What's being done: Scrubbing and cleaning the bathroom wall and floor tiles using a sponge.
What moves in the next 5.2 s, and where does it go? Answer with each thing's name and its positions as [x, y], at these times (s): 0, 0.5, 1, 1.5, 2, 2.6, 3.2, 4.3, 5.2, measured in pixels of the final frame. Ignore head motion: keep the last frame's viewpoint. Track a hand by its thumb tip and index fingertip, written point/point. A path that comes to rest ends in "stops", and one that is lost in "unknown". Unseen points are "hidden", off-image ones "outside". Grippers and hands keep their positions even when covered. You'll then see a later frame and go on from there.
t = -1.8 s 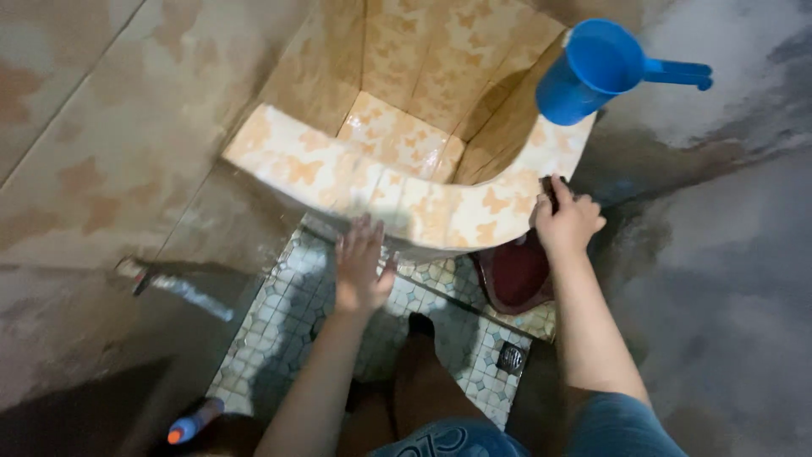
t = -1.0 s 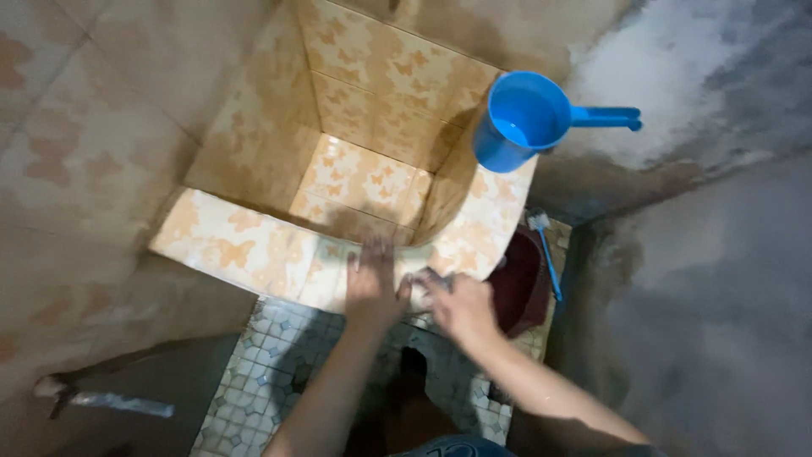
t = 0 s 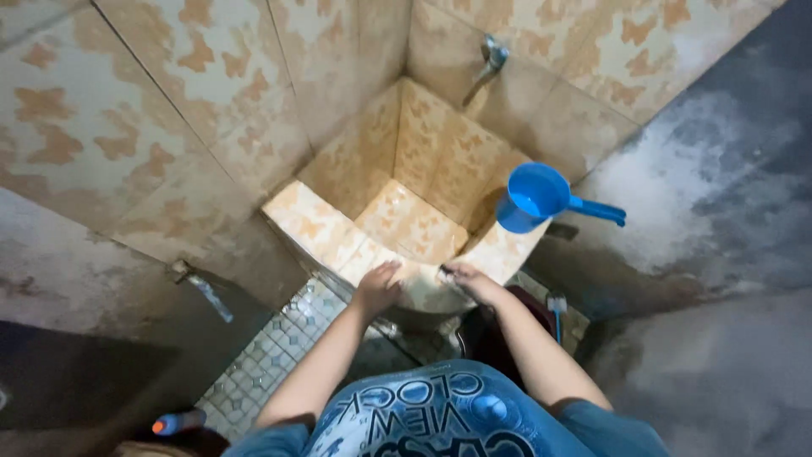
small dark scrub brush with pale bristles: [448, 273] [378, 258] [278, 326] [257, 342] [274, 352] [263, 355] [280, 344] [265, 309] [271, 295]
small tap handle: [183, 273] [183, 273] [170, 307] [181, 290] [204, 295] [204, 295] [204, 295] [183, 290] [195, 287]
left hand: [401, 280]/[399, 260] [266, 276]/[260, 274] [188, 302]/[179, 311] [192, 285]/[204, 299] [265, 340]/[274, 344] [254, 337]/[262, 344] [259, 336]/[268, 333] [181, 300]/[181, 288] outside
right hand: [451, 271]/[445, 258] [383, 238]/[367, 250] [269, 310]/[260, 327] [253, 328]/[240, 343] [268, 329]/[259, 346] [254, 338]/[248, 347] [277, 331]/[263, 340] [259, 320]/[267, 309] [272, 289]/[261, 278]

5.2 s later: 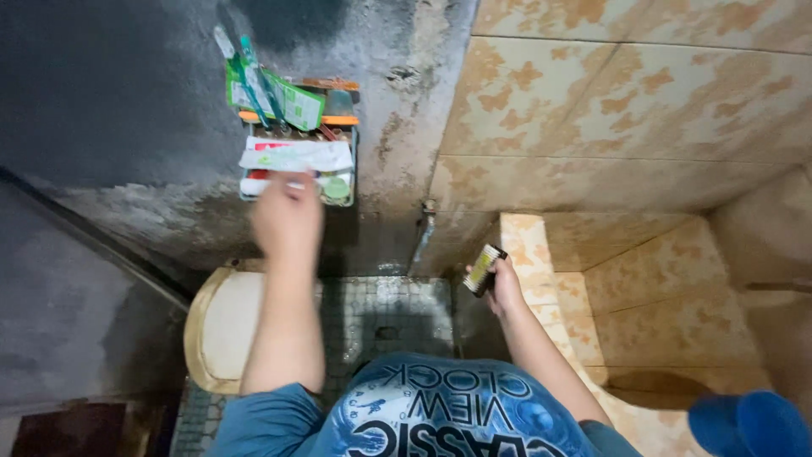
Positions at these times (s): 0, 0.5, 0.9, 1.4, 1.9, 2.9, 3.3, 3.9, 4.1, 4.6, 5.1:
small dark scrub brush with pale bristles: [483, 269] [531, 293] [538, 304] [539, 318] stops
white soap refill pouch with green logo: [298, 156] [334, 150] [465, 246] [544, 298] [562, 310] [585, 329] [576, 316] [572, 284] [586, 276] [586, 257] [592, 252]
light green plastic cap: [335, 189] [351, 197] [379, 283] hidden hidden hidden hidden hidden hidden hidden hidden
left hand: [310, 173]/[303, 184] [308, 150]/[300, 152] [440, 225]/[435, 218] [542, 276]/[543, 274] [551, 280]/[553, 277] [584, 321]/[584, 299] [570, 301]/[558, 301] [574, 271]/[572, 263] [581, 272]/[597, 258] [586, 245]/[607, 229] [592, 237]/[603, 233]
right hand: [490, 268]/[487, 252] [539, 284]/[532, 279] [550, 299]/[550, 291] [573, 278]/[552, 268] [556, 329]/[551, 305] [585, 326]/[581, 316] [588, 306]/[580, 294] [575, 271]/[566, 272] [588, 259]/[579, 250] [596, 239]/[592, 242] [598, 229]/[594, 232]

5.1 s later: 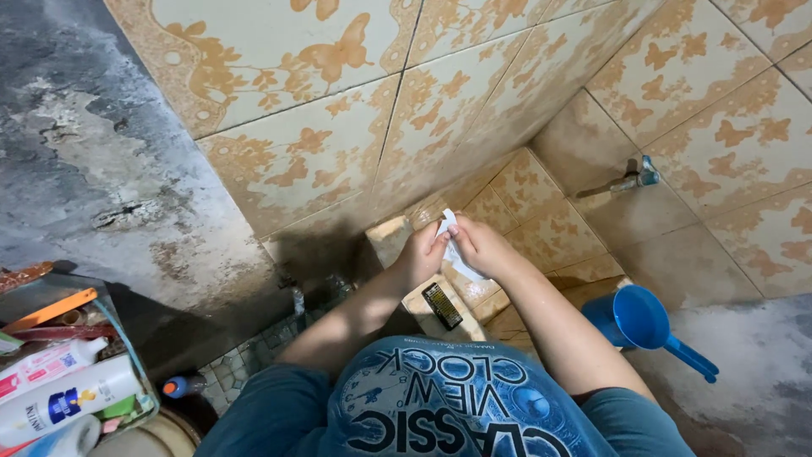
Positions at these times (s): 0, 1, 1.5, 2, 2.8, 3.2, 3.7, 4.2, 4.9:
white soap refill pouch with green logo: [457, 246] [448, 260] [415, 259] stops
left hand: [450, 235]/[457, 225] [431, 232]/[436, 219] [391, 211]/[419, 227] [416, 189]/[454, 226] [384, 206]/[392, 196] [379, 184]/[405, 180] [415, 139]/[445, 136] [476, 159]/[484, 126] [430, 178]/[453, 151]
right hand: [451, 229]/[449, 229] [446, 237]/[444, 245] [421, 216]/[414, 221] [457, 198]/[461, 218] [418, 86]/[489, 51] [407, 125]/[463, 81] [442, 177]/[436, 154] [439, 96]/[462, 74] [463, 192]/[478, 161]

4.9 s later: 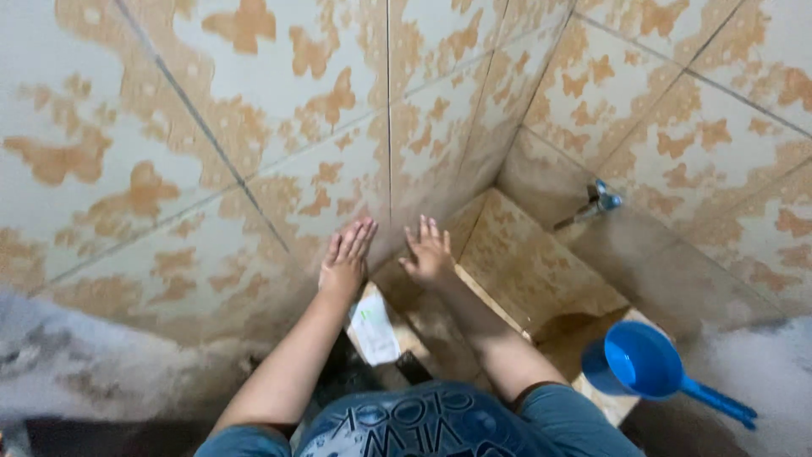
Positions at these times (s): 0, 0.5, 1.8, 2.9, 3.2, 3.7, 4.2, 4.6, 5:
small dark scrub brush with pale bristles: [412, 368] [410, 360] [281, 234] [328, 183] [303, 159] [320, 150] [314, 118] [346, 119] [329, 158]
left hand: [361, 254]/[374, 226] [373, 340]/[355, 339] [237, 245]/[206, 218] [252, 245]/[204, 228] [250, 241]/[204, 225] [275, 242]/[203, 221] [243, 242]/[210, 222] [256, 242]/[207, 225] [196, 254]/[144, 235]
right hand: [400, 260]/[411, 225] [407, 384]/[415, 362] [277, 255]/[257, 246] [304, 196]/[321, 181] [281, 177]/[307, 160] [299, 164]/[319, 149] [303, 113]/[334, 112] [313, 130]/[328, 103] [307, 167]/[314, 145]

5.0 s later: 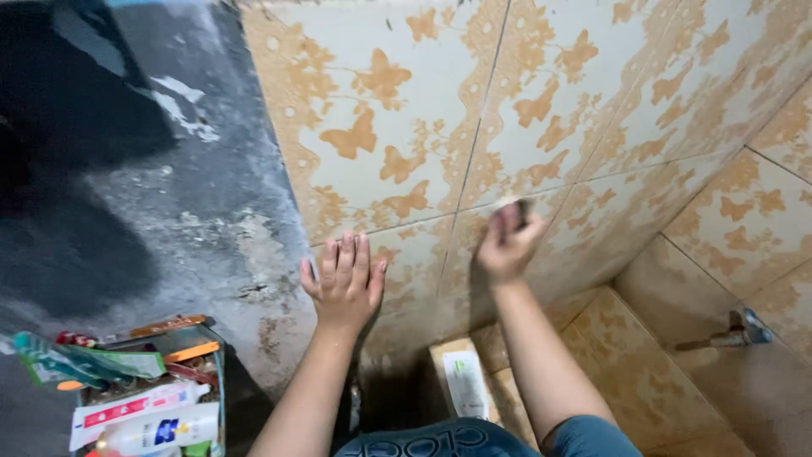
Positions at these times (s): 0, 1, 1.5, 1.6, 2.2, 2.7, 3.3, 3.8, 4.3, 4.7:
small dark scrub brush with pale bristles: [513, 215] [461, 210] [424, 242] [487, 198] [506, 197] [550, 199] [529, 179] [536, 185] [567, 183] [536, 226]
left hand: [381, 261]/[362, 235] [377, 266]/[356, 241] [379, 268]/[361, 242] [378, 267]/[358, 243] [390, 261]/[368, 238] [431, 265]/[426, 238] [431, 259]/[422, 234] [431, 262]/[423, 235] [433, 263]/[427, 237] [439, 263]/[434, 237]
right hand: [494, 217]/[510, 202] [444, 221]/[450, 201] [415, 246]/[418, 239] [469, 206]/[488, 190] [488, 209]/[505, 198] [527, 209]/[548, 197] [514, 188]/[531, 178] [519, 197]/[538, 185] [540, 195]/[564, 180] [523, 232]/[544, 224]

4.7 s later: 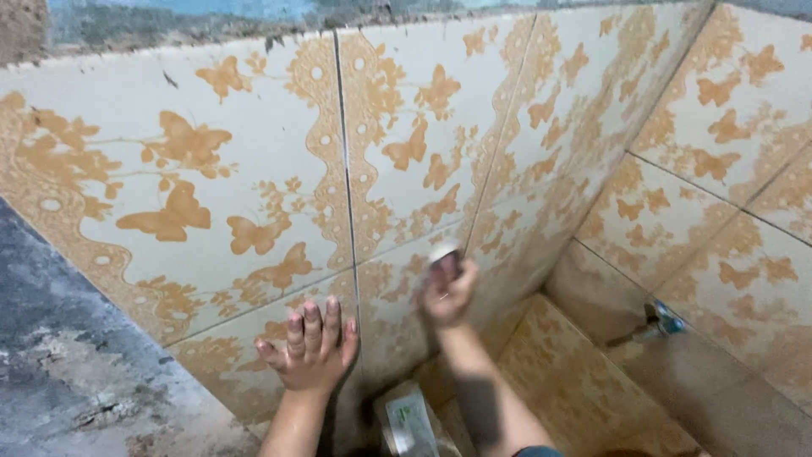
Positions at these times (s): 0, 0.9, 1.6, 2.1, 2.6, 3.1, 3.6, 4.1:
small dark scrub brush with pale bristles: [445, 259] [395, 278] [316, 320] [271, 364] [245, 381] [273, 333] [250, 339] [207, 316]
left hand: [349, 319]/[331, 297] [364, 317]/[345, 294] [287, 376]/[258, 343] [263, 410]/[238, 378] [274, 415]/[234, 383] [285, 411]/[234, 378] [263, 439]/[212, 408] [250, 431]/[202, 399]
right hand: [432, 269]/[454, 256] [378, 295]/[382, 283] [301, 335]/[304, 321] [264, 379]/[247, 377] [234, 390]/[242, 374] [276, 348]/[254, 348] [237, 359]/[250, 337] [217, 347]/[172, 341]

